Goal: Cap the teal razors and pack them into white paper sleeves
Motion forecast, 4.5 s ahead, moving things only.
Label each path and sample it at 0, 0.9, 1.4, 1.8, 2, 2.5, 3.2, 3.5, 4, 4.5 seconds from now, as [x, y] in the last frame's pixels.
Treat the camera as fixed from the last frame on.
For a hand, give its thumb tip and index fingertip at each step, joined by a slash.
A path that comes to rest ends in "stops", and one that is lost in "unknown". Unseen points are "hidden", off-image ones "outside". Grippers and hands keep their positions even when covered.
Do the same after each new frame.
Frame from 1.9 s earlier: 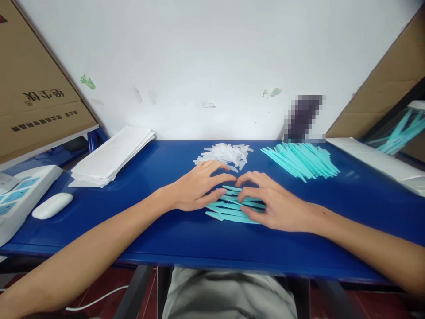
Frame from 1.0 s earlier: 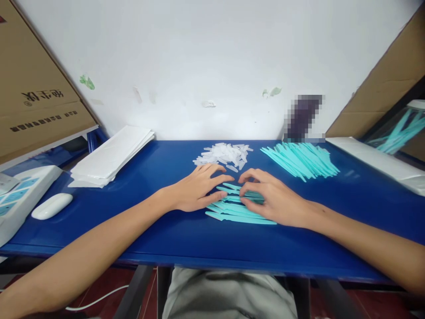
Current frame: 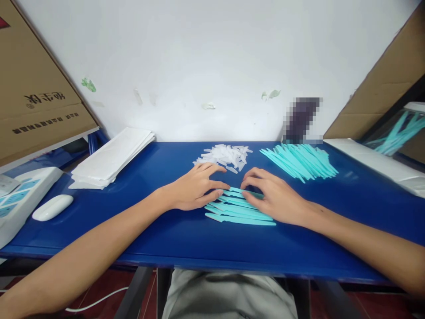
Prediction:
pair of teal razors: hidden hidden hidden hidden hidden hidden hidden [286, 164] [249, 182] [246, 181]
left hand: [222, 194]/[230, 190] [223, 201]/[234, 193] [220, 192]/[233, 189] [222, 192]/[232, 187] [222, 192]/[231, 185] [221, 189]/[230, 181] [220, 187]/[228, 180] [219, 187]/[228, 180] [212, 166]/[217, 163] [212, 170]/[211, 177]
right hand: [244, 192]/[242, 193] [242, 198]/[240, 199] [239, 210]/[239, 206] [239, 205]/[240, 201] [238, 217]/[237, 207] [249, 180]/[247, 176] [282, 163]/[289, 169] [288, 165]/[292, 172] [253, 182]/[253, 187] [247, 179]/[245, 182]

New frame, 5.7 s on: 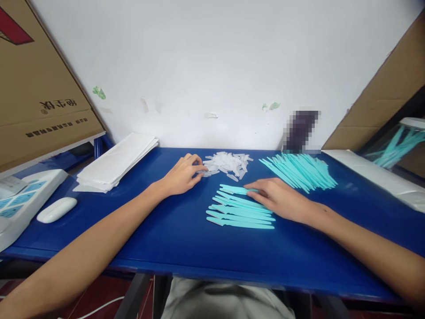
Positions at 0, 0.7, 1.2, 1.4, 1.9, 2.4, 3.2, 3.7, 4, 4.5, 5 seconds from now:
pair of teal razors: [242, 190] [246, 185] [250, 177] [259, 165] [255, 171] [252, 175] [249, 179] [248, 179] [245, 179] [235, 184] [234, 183]
left hand: [204, 175]/[209, 171] [210, 183]/[212, 184] [210, 183]/[218, 179] [211, 184]/[217, 180] [204, 170]/[207, 175] [203, 172]/[216, 172] [204, 177]/[206, 179] [207, 186]/[208, 181] [209, 183]/[208, 182] [210, 185]/[210, 185] [211, 183]/[212, 184]
right hand: [249, 193]/[243, 191] [250, 186]/[251, 190] [251, 180]/[252, 180] [260, 171]/[262, 172] [256, 175]/[257, 175] [255, 178]/[255, 179] [252, 180]/[253, 183] [252, 182]/[253, 184] [251, 182]/[247, 181] [241, 185]/[232, 183] [240, 186]/[231, 182]

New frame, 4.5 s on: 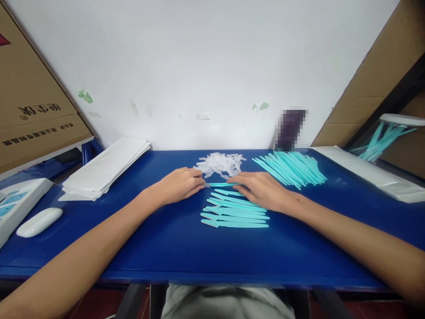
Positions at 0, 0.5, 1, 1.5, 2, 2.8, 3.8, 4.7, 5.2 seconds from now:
pair of teal razors: [230, 184] [225, 184] [227, 181] [234, 182] [201, 177] [210, 188] stops
pair of teal razors: [236, 197] [236, 197] [236, 197] [236, 197] [236, 197] [238, 198] [244, 194] [256, 198] [264, 194]
clear plastic razor cap: [206, 185] [207, 185] [211, 179] [218, 178] hidden hidden hidden hidden hidden
left hand: [205, 187]/[204, 187] [205, 185]/[206, 186] [211, 181]/[212, 179] [220, 179]/[223, 180] [189, 177]/[189, 178] [191, 175]/[192, 172] [211, 178]/[217, 179] [225, 183]/[225, 185] [219, 186]/[217, 186]
right hand: [235, 186]/[226, 184] [234, 186]/[226, 183] [234, 183]/[226, 179] [235, 185]/[230, 181] [243, 189]/[245, 191] [243, 199]/[251, 202] [248, 195]/[252, 195] [261, 202]/[265, 203] [272, 202]/[277, 200]

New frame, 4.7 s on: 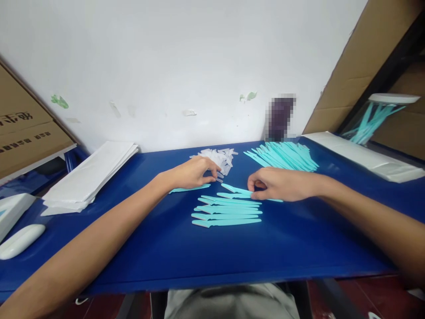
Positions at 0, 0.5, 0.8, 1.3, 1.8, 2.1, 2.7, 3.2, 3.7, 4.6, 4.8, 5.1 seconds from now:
pair of teal razors: [247, 194] [254, 189] [256, 188] [245, 175] [238, 168] [236, 169] [233, 177] [232, 178] [232, 181] [231, 177] [230, 177] [220, 184]
clear plastic razor cap: [218, 179] [211, 182] [206, 181] [201, 174] [207, 179] [206, 179] [205, 180] [207, 181] [207, 182] [210, 174] [208, 173] hidden
left hand: [216, 180]/[217, 182] [210, 184]/[208, 185] [204, 180]/[208, 182] [197, 176]/[203, 175] [203, 181]/[205, 182] [202, 178]/[203, 181] [203, 181]/[204, 177] [206, 185]/[206, 178] [208, 184]/[208, 179] [213, 176]/[214, 177] [211, 175]/[214, 180] [211, 186]/[211, 191]
right hand: [253, 197]/[258, 197] [264, 196]/[269, 193] [264, 193]/[273, 190] [246, 180]/[260, 183] [240, 174]/[244, 176] [240, 175]/[238, 173] [240, 181]/[235, 180] [241, 181]/[235, 181] [238, 184]/[233, 183] [236, 180]/[233, 182] [235, 180]/[232, 181] [219, 186]/[218, 188]

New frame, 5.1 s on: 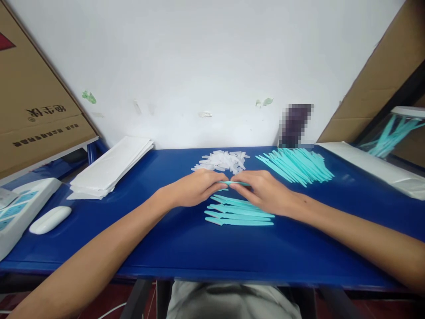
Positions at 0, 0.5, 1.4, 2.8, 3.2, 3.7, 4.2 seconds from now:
pair of teal razors: [234, 183] [203, 179] stops
pair of teal razors: [239, 203] [239, 203] [248, 190] [250, 171] [260, 156] [250, 165] [256, 163]
clear plastic razor cap: hidden hidden hidden [187, 168] [187, 167] [204, 169] [230, 172]
left hand: [225, 185]/[224, 190] [196, 181]/[194, 182] [198, 160]/[198, 165] [185, 170]/[184, 172] [186, 168]/[182, 172] [204, 169]/[202, 173] [229, 177]/[231, 176]
right hand: [232, 186]/[230, 188] [242, 174]/[246, 176] [256, 190]/[254, 193] [247, 175]/[248, 178] [256, 162]/[262, 163] [248, 167]/[252, 176] [244, 169]/[245, 180]

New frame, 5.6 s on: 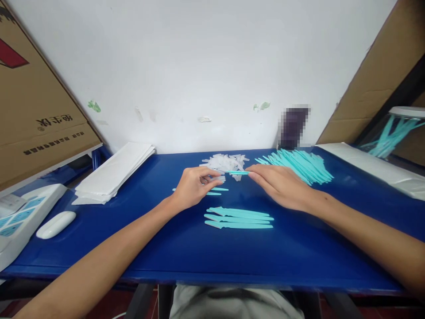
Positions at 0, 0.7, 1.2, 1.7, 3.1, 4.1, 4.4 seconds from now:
pair of teal razors: [244, 174] [236, 184] [234, 185] [208, 173] [202, 187] stops
pair of teal razors: [240, 214] [240, 214] [240, 214] [240, 214] [239, 202] [248, 173] [250, 172]
clear plastic razor cap: [222, 176] [227, 184] hidden hidden hidden hidden hidden
left hand: [225, 182]/[222, 178] [231, 189]/[231, 185] [234, 188]/[226, 189] [198, 172]/[198, 176] [198, 172]/[202, 172] [199, 174]/[204, 169] [192, 166]/[200, 158]
right hand: [251, 175]/[246, 178] [244, 186]/[241, 188] [242, 185]/[242, 194] [254, 169]/[254, 175] [242, 204]/[243, 206] [249, 178]/[246, 177] [249, 175]/[256, 183]

